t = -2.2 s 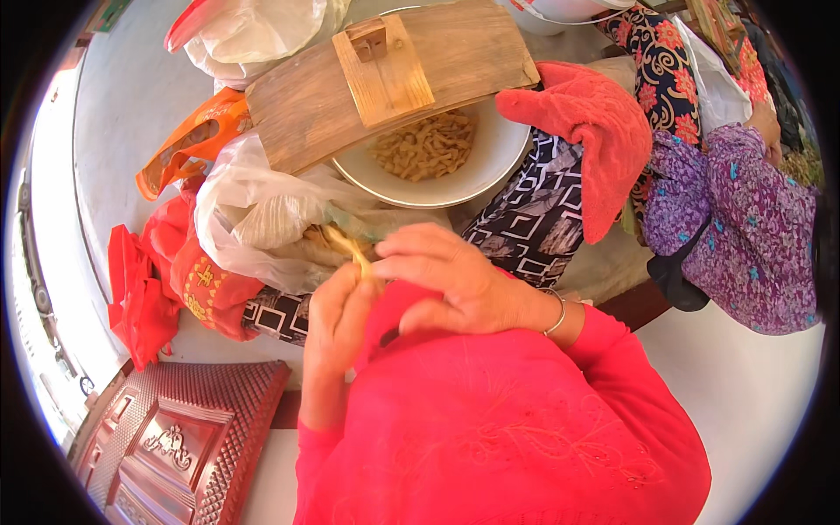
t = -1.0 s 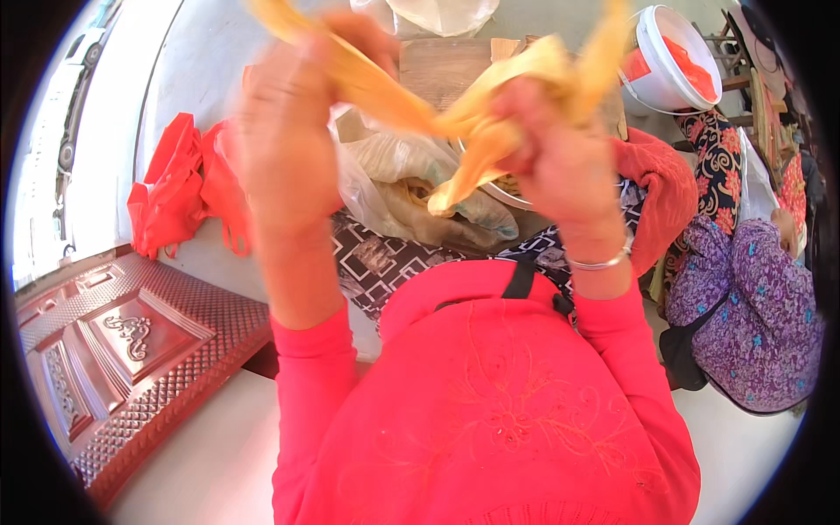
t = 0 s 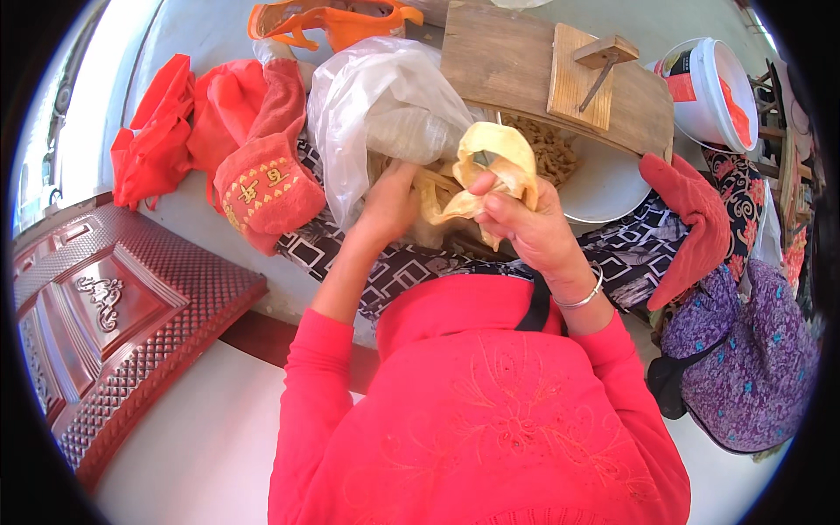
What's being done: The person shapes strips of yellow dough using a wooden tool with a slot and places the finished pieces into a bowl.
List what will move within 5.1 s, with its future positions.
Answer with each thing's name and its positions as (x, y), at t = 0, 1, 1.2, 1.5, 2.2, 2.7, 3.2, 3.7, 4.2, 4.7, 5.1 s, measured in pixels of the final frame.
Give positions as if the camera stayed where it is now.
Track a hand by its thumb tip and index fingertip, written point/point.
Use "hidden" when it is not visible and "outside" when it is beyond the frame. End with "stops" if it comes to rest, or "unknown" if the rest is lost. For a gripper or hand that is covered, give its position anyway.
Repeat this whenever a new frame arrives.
long yellow dough strip: (492, 164) (412, 277) (404, 238) (407, 188) (435, 211) (449, 242) (548, 218) (570, 223) (617, 163) (596, 186) (593, 157)
left hand: (414, 188)/(423, 160) (351, 248)/(395, 244) (371, 208)/(402, 216) (394, 166)/(397, 165) (379, 186)/(410, 192) (361, 152)/(392, 169) (547, 239)/(551, 219) (587, 160)/(565, 186) (604, 192)/(610, 185) (586, 194)/(600, 168) (590, 160)/(584, 159)
right hand: (488, 198)/(477, 191) (449, 322)/(447, 250) (444, 227)/(442, 201) (442, 185)/(441, 178) (505, 253)/(504, 229) (478, 274)/(480, 271) (561, 232)/(567, 229) (567, 232)/(549, 217) (617, 163)/(620, 143) (594, 183)/(572, 173) (595, 172)/(597, 164)

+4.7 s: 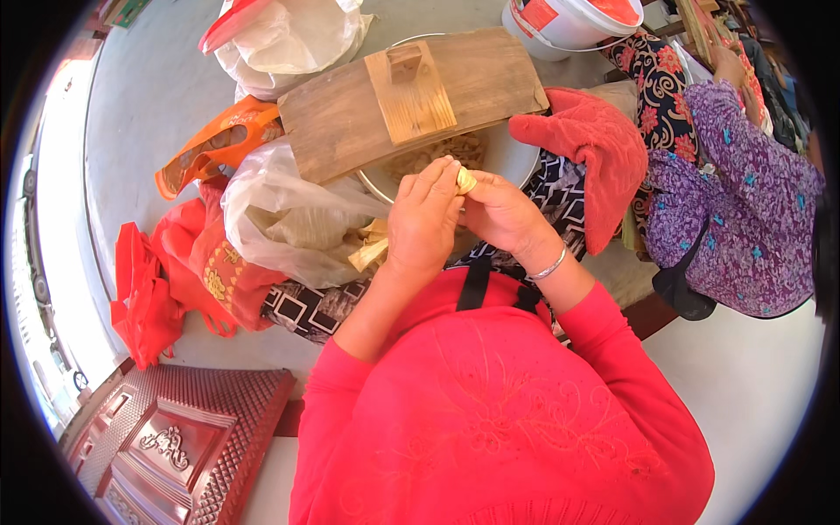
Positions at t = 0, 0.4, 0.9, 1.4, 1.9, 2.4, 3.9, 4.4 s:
long yellow dough strip: (463, 181) (449, 157) (441, 175) (437, 119) (428, 108) (441, 173) (448, 162) (440, 171)
left hand: (458, 194)/(454, 166) (448, 162)/(447, 162) (421, 190)/(415, 184) (402, 132)/(406, 126) (377, 110)/(369, 109) (421, 157)/(430, 175) (440, 164)/(446, 176) (423, 186)/(417, 183)
right hand: (462, 179)/(440, 182) (457, 170)/(453, 163) (466, 152)/(462, 148) (471, 118)/(485, 137) (455, 115)/(470, 116) (436, 160)/(448, 161) (459, 160)/(455, 155) (455, 135)/(442, 134)

